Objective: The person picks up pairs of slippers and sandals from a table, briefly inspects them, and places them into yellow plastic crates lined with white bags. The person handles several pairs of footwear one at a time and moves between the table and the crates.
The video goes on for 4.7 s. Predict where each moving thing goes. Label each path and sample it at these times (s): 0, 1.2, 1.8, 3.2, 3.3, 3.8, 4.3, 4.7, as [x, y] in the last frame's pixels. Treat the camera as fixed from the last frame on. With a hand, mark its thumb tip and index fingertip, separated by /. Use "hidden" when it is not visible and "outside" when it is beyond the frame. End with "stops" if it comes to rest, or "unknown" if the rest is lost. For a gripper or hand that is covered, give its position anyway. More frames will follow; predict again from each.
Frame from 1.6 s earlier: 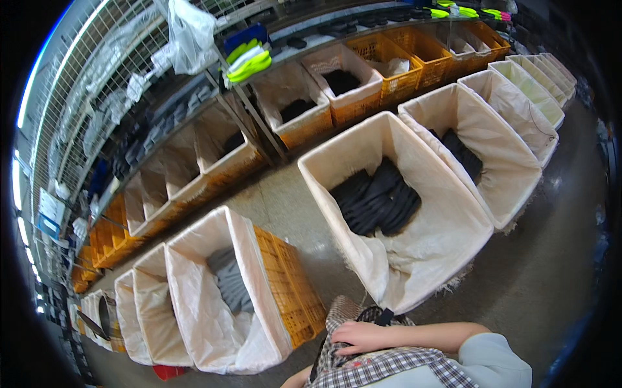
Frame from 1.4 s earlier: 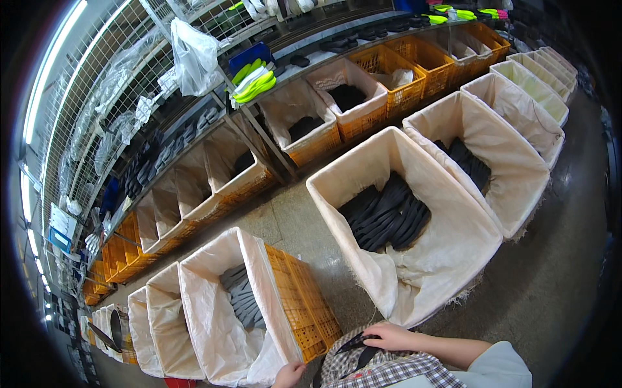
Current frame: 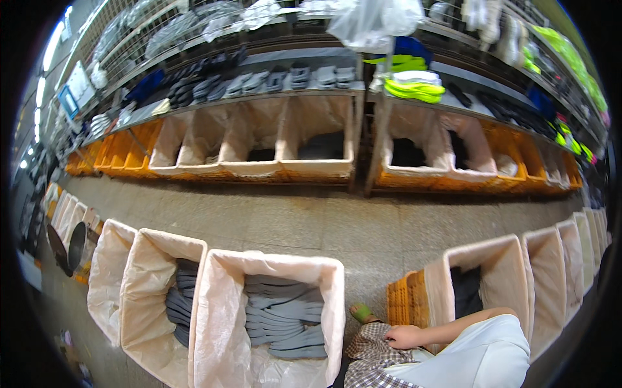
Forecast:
stack of gray shoe soles: hidden [237, 56] [237, 56] [237, 56] [224, 57] [143, 118] [124, 140] [127, 138]
left hand: outside [320, 208]/[313, 207] [238, 190]/[244, 193] [175, 163]/[176, 168] [171, 156]/[172, 160] [141, 125]/[142, 130] [128, 151]/[133, 148] [132, 147]/[137, 145]
right hand: [390, 346]/[388, 340] [322, 143]/[318, 144] [229, 85]/[227, 85] [244, 58]/[242, 62] [235, 60]/[233, 63] [163, 115]/[166, 111] [140, 129]/[139, 130] [138, 130]/[139, 131]

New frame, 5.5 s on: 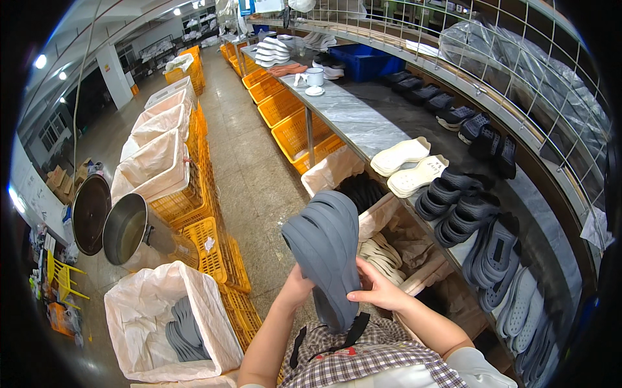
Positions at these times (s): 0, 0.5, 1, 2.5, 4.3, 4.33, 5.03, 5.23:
stack of gray shoe soles: [326, 254] [330, 258] [337, 267] [368, 276] [225, 286] [226, 281] [105, 231] [117, 229]
gray soles with black strip: [497, 248] [497, 248] [497, 248] [497, 248] [264, 300] [264, 297] [106, 238] [120, 238]
left hand: [323, 272]/[321, 252] [319, 264]/[323, 251] [309, 271]/[316, 262] [326, 277]/[339, 278] [225, 305]/[224, 293] [225, 306]/[224, 294] [94, 262]/[89, 264] [105, 249]/[97, 251]
right hand: [348, 296]/[346, 258] [355, 280]/[354, 252] [367, 285]/[353, 268] [502, 251]/[495, 253] [262, 289]/[265, 297] [260, 288]/[262, 295] [284, 223]/[285, 226] [287, 237]/[288, 237]

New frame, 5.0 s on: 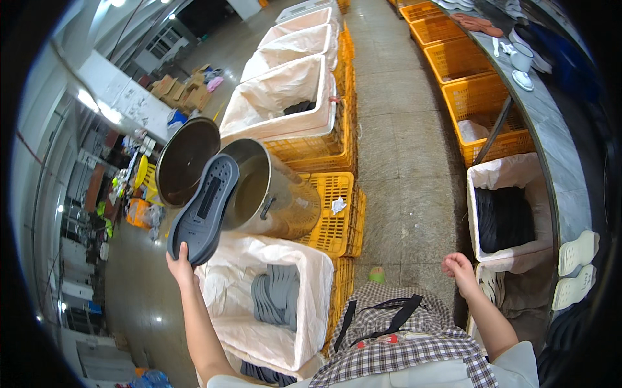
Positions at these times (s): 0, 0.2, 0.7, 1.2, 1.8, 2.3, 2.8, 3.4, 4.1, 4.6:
stack of gray shoe soles: [202, 213] [223, 197] [244, 192] [249, 200] [208, 183] [216, 197] [255, 160] [428, 318] outside outside
gray soles with black strip: [205, 206] [225, 191] [245, 187] [250, 196] [206, 176] [219, 194] [251, 152] [431, 321] outside outside
left hand: [184, 244]/[176, 240] [202, 210]/[192, 208] [232, 198]/[222, 189] [243, 201]/[238, 188] [178, 206]/[175, 186] [183, 209]/[178, 188] [232, 205]/[233, 204] [404, 339]/[409, 338] outside outside
right hand: [448, 260]/[445, 261] [441, 275]/[441, 273] [429, 292]/[430, 288] [424, 299]/[427, 296] [439, 311]/[441, 306] [453, 326]/[453, 321] [430, 324]/[434, 314] [420, 350]/[425, 344] outside outside

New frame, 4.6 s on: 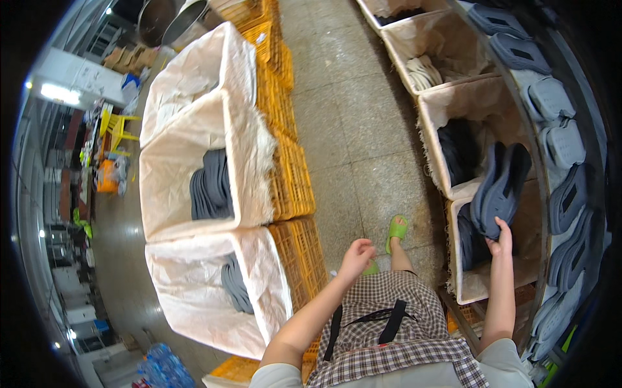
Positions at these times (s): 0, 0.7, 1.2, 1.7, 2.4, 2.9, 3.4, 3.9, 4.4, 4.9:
stack of gray shoe soles: [501, 189] [533, 248] [529, 211] [523, 215] [518, 214] [518, 214] hidden hidden hidden hidden
gray soles with black strip: [507, 187] [533, 246] [535, 208] [530, 211] [522, 207] hidden hidden hidden hidden hidden
left hand: [379, 247]/[375, 242] [352, 312]/[350, 311] [365, 319]/[364, 320] [368, 317]/[369, 319] [368, 311]/[363, 313] [355, 276]/[351, 270] [352, 203]/[349, 198] [349, 130]/[345, 127] [332, 64]/[332, 63] [360, 50]/[359, 50]
right hand: [501, 214]/[497, 211] [525, 266]/[535, 271] [531, 229]/[543, 222] [522, 232]/[536, 228] [513, 220]/[522, 217] [461, 234]/[459, 221] [551, 71]/[547, 62] [551, 22]/[554, 24] [548, 28]/[548, 34] [551, 18]/[555, 30]

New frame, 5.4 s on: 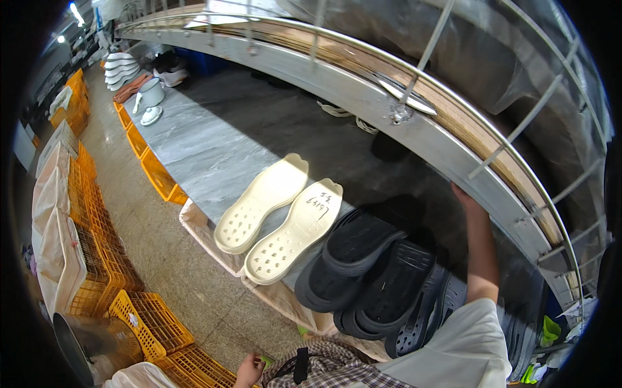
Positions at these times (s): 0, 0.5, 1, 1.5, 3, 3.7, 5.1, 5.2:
stack of black shoe soles: [359, 210] [256, 281] [153, 345] [162, 344] [201, 370] [197, 361] [220, 380] [220, 384]
black shoe sole: [397, 286] [397, 286] [397, 286] [397, 286] [397, 286] [403, 251] [226, 375] [225, 379]
left hand: [263, 362]/[257, 356] [212, 355]/[197, 325] [140, 349]/[149, 334] [148, 356]/[152, 339] [189, 369]/[204, 362] [178, 365]/[195, 362] [173, 383]/[148, 364] outside/[164, 373]
right hand: [475, 168]/[461, 163] [322, 357]/[320, 306] outside/[177, 383] outside/[172, 354] outside/[208, 370] [423, 259]/[415, 265] [217, 367]/[198, 361] [216, 370]/[202, 369]

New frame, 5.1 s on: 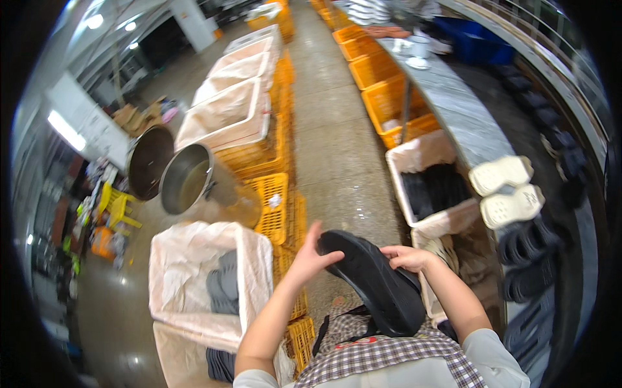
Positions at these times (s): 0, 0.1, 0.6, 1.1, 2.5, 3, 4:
stack of black shoe soles: [374, 283] [368, 287] [269, 270] [181, 188] [159, 178] [169, 186] [419, 280]
black shoe sole: [379, 283] [371, 287] [268, 266] [181, 185] [158, 173] [169, 182] [415, 273]
left hand: [341, 258]/[321, 229] [330, 271]/[330, 246] [236, 293]/[239, 286] [168, 199]/[158, 197] [146, 197]/[143, 181] [153, 205]/[149, 192] [384, 292]/[395, 278]
right hand: [391, 269]/[369, 257] [383, 273]/[360, 266] [369, 220]/[364, 218] [366, 266]/[368, 265] [372, 280]/[373, 278] [395, 299]/[396, 298] [406, 307]/[419, 280]

